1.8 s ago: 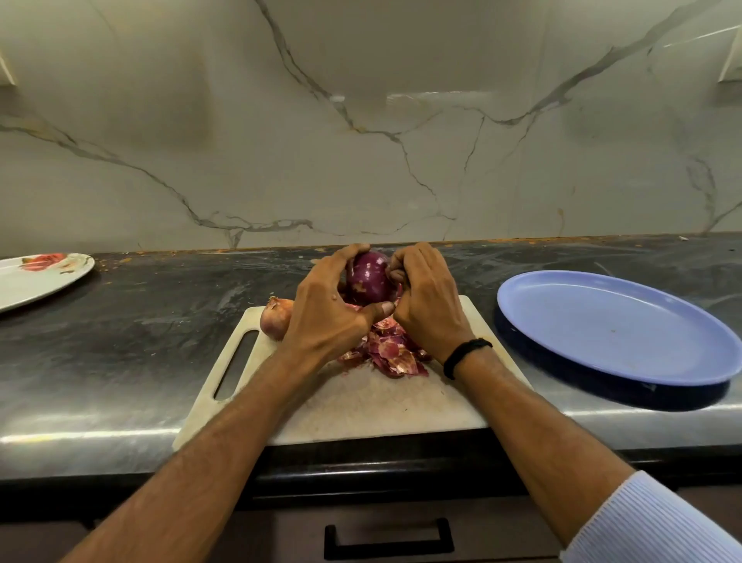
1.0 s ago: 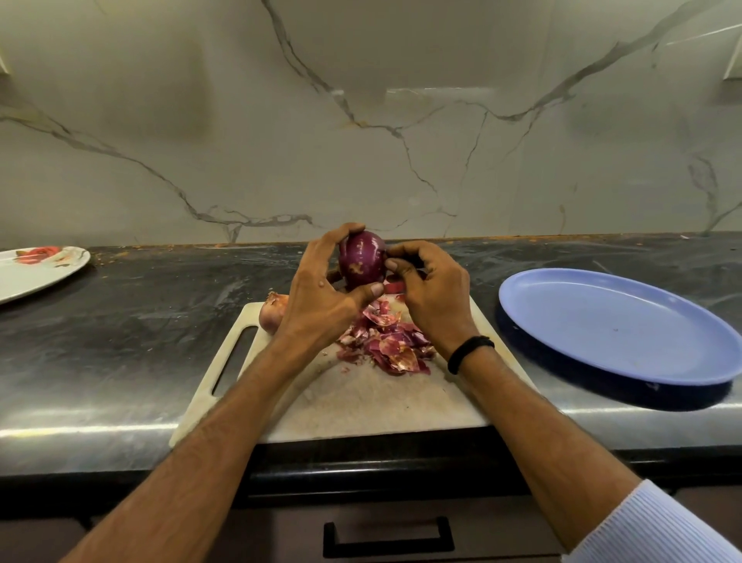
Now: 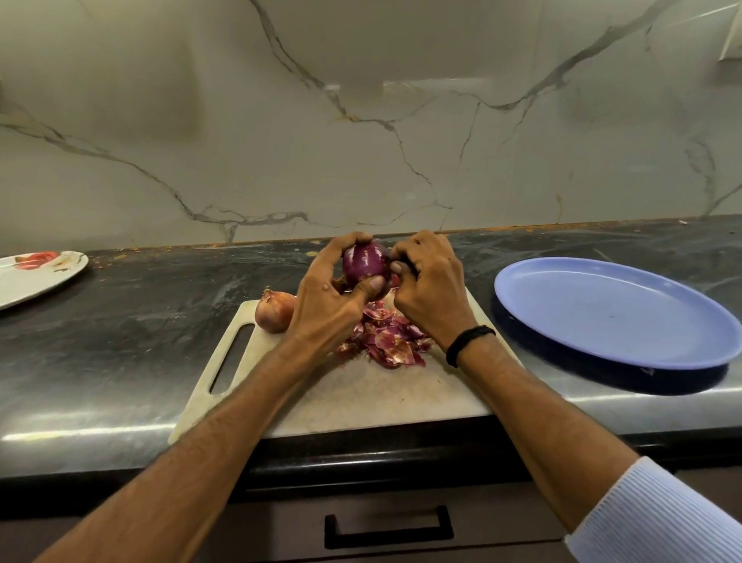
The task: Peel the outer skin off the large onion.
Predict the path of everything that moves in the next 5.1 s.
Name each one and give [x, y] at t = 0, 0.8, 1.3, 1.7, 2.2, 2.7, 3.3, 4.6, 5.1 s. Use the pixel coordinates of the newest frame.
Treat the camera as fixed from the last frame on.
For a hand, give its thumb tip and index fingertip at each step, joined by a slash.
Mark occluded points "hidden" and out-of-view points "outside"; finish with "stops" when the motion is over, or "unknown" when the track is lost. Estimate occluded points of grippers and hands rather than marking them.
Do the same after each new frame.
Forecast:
large dark red onion: [366, 266] [363, 261] [371, 274] [372, 274] [359, 261] [357, 259] [360, 272] [355, 290] [342, 267]
left hand: [380, 281]/[368, 237] [367, 265]/[359, 230] [362, 262]/[364, 243] [348, 255]/[371, 249] [338, 255]/[348, 234] [347, 262]/[348, 229] [331, 254]/[354, 245] [334, 245]/[372, 258] [336, 249]/[344, 232]
right hand: [405, 268]/[396, 264] [393, 252]/[391, 245] [400, 259]/[389, 263] [405, 259]/[391, 259] [418, 251]/[405, 233] [385, 253]/[385, 247] [420, 250]/[409, 249] [418, 257]/[405, 256] [391, 263]/[383, 256]

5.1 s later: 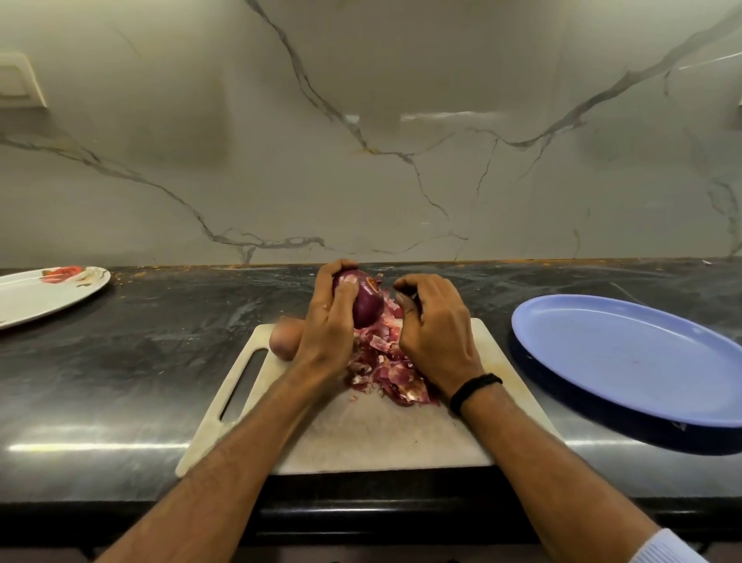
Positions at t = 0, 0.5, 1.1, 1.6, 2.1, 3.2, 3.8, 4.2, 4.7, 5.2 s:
large dark red onion: [357, 298] [367, 301] [365, 308] [357, 293] [362, 287] [370, 295] [367, 289] [371, 290] stops
left hand: [352, 280]/[362, 264] [363, 285]/[369, 252] [338, 270]/[371, 275] [345, 273]/[352, 257] [356, 286]/[351, 254] [355, 286]/[359, 258] [360, 282]/[354, 256] [373, 291]/[364, 257] [392, 305]/[377, 263] [365, 291]/[362, 258]
right hand: [407, 296]/[399, 289] [401, 295]/[390, 283] [413, 301]/[396, 297] [391, 293]/[395, 277] [377, 305]/[387, 276] [401, 286]/[399, 275] [395, 288]/[396, 282] [398, 291]/[397, 287] [409, 296]/[402, 307] [410, 296]/[398, 308]

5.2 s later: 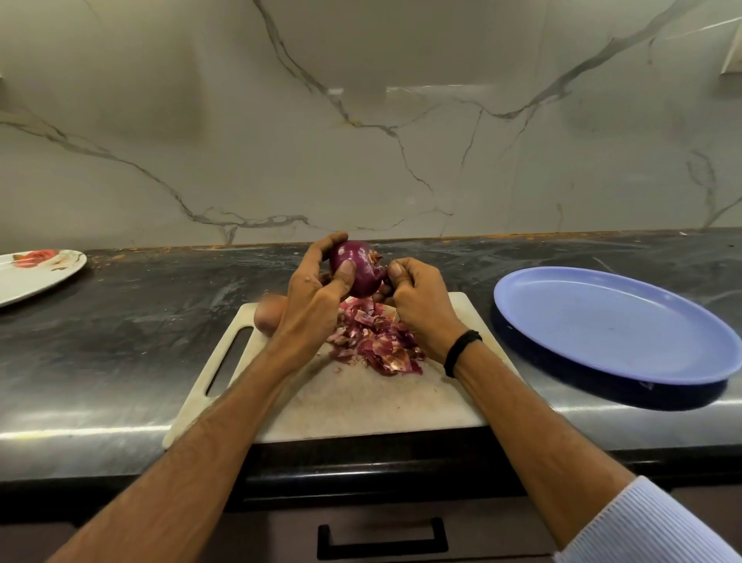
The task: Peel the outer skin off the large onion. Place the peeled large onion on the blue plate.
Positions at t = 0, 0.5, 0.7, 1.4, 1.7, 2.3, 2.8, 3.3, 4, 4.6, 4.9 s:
large dark red onion: [357, 268] [346, 260] [342, 258] [378, 264] [388, 270] [451, 265] [578, 295] [618, 301] [601, 294] [604, 302] [604, 302]
left hand: [348, 265]/[344, 232] [320, 252]/[333, 242] [318, 247]/[325, 235] [384, 284]/[326, 215] [374, 277]/[333, 219] [421, 257]/[426, 233] [562, 283]/[555, 263] [550, 287]/[552, 300] [515, 292]/[508, 280] [327, 255]/[329, 240] [277, 256]/[282, 241]
right hand: [393, 269]/[381, 282] [411, 262]/[407, 262] [403, 268]/[401, 260] [409, 260]/[386, 262] [413, 248]/[390, 255] [474, 231]/[441, 246] [600, 258]/[562, 265] [654, 272]/[622, 272] [581, 308]/[587, 272] [412, 300]/[409, 291] [300, 316]/[319, 283]

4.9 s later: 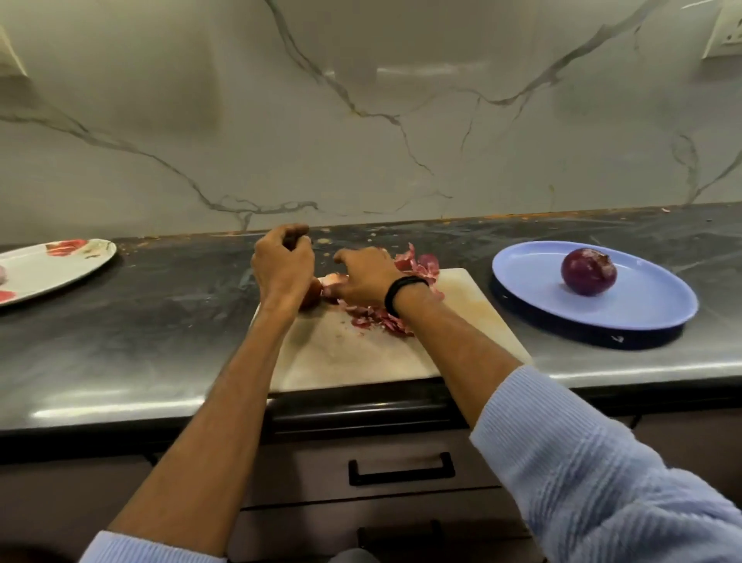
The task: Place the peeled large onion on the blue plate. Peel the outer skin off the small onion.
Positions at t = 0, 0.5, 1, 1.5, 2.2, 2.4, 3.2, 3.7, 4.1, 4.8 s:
small pinkish purple onion: [332, 286] [380, 241] [369, 236] [363, 240] [368, 238] [365, 236] [370, 241] [369, 245] [361, 237] [364, 242]
left hand: [303, 239]/[306, 225] [345, 217]/[353, 226] [366, 244]/[361, 220] [372, 248]/[362, 220] [372, 255]/[357, 219] [373, 257]/[362, 219] [383, 256]/[361, 219] [376, 255]/[361, 221] [368, 255]/[354, 215] [369, 256]/[361, 222]
right hand: [322, 291]/[336, 262] [361, 262]/[380, 226] [384, 245]/[384, 224] [403, 245]/[395, 241] [387, 235]/[385, 234] [384, 237]/[384, 232] [385, 230]/[386, 231] [386, 235]/[386, 232] [373, 254]/[373, 228] [377, 249]/[373, 232]

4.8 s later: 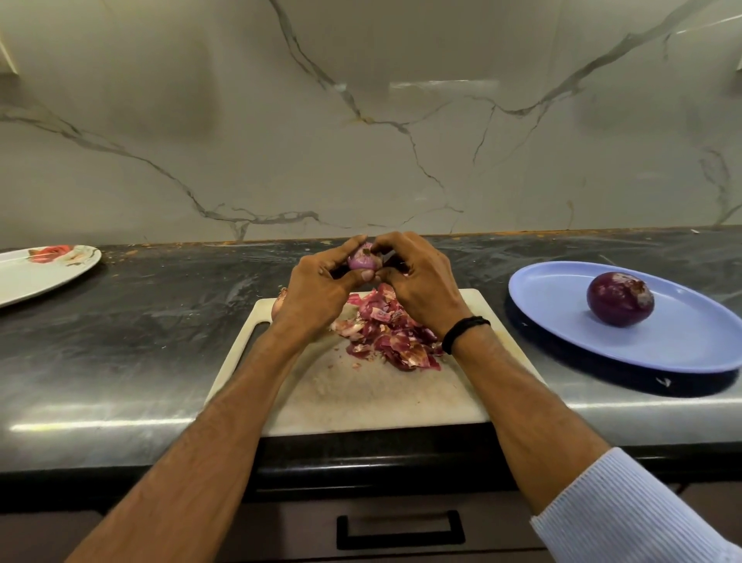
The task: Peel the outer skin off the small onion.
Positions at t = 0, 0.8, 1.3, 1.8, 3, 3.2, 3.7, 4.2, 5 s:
left hand: [371, 276]/[362, 236] [371, 277]/[360, 242] [371, 276]/[358, 238] [371, 286]/[363, 243] [368, 260]/[352, 229] [363, 259]/[354, 234] [370, 255]/[356, 230] [368, 263]/[359, 235] [354, 246]/[359, 232]
right hand: [380, 267]/[376, 248] [384, 271]/[383, 261] [382, 257]/[378, 247] [387, 263]/[381, 254] [389, 251]/[381, 247] [383, 252]/[377, 246] [380, 255]/[376, 245] [382, 262]/[379, 254] [372, 260]/[372, 238]

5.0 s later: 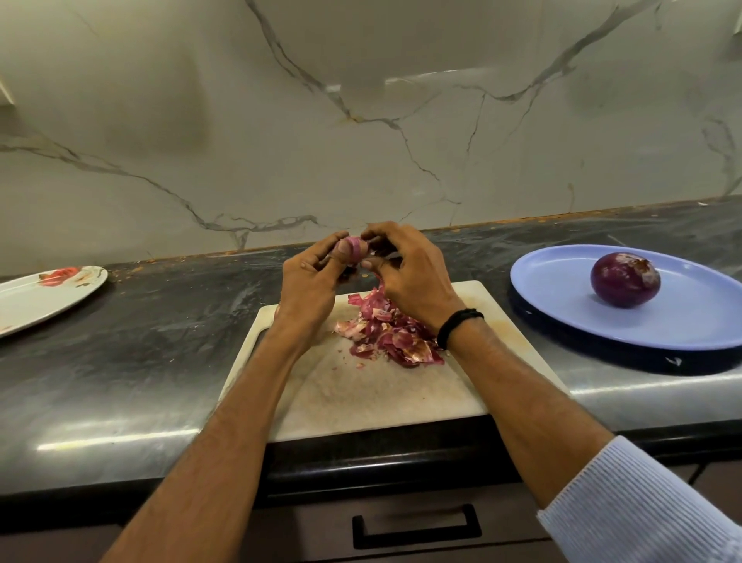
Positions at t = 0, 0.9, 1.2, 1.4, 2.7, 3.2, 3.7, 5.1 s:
left hand: [349, 245]/[353, 232] [352, 242]/[360, 235] [333, 235]/[350, 239] [337, 237]/[354, 241] [347, 245]/[348, 250] [337, 239]/[350, 249] [336, 233]/[358, 245] [348, 247]/[352, 246]
right hand: [369, 259]/[367, 237] [378, 251]/[375, 245] [386, 257]/[379, 251] [373, 257]/[377, 240] [372, 248]/[372, 247] [379, 249]/[373, 249] [384, 245]/[373, 234] [382, 256]/[376, 250]

